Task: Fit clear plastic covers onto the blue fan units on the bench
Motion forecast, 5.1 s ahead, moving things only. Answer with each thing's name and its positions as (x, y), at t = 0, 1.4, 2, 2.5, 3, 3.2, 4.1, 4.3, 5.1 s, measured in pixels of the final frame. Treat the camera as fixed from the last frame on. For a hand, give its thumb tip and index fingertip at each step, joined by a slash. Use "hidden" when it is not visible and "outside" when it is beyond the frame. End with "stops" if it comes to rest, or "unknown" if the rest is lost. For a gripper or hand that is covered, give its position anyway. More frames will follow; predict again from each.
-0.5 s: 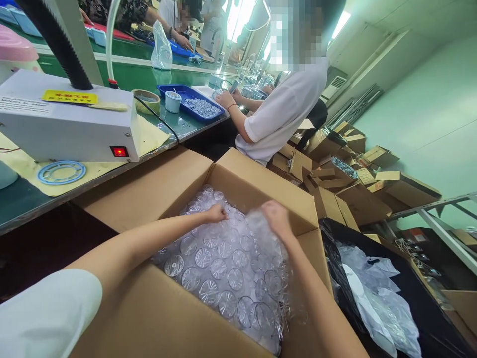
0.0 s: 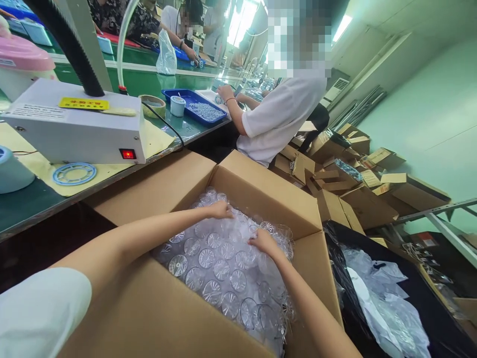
thin translucent plastic wrapping: (244, 237) (275, 241) (243, 236) (241, 240) (242, 243) (233, 238) (263, 257) (239, 253) (248, 255)
left hand: (235, 214)/(233, 212) (252, 207)/(249, 207) (243, 206)/(242, 207) (237, 213)/(235, 209) (227, 230)/(225, 225) (233, 218)/(231, 213) unknown
right hand: (249, 239)/(252, 237) (289, 223)/(283, 227) (248, 255)/(253, 253) (249, 251)/(252, 252) (252, 238)/(253, 235) (221, 253)/(229, 247) (263, 238)/(263, 233) (220, 279)/(230, 267) (270, 238)/(270, 241)

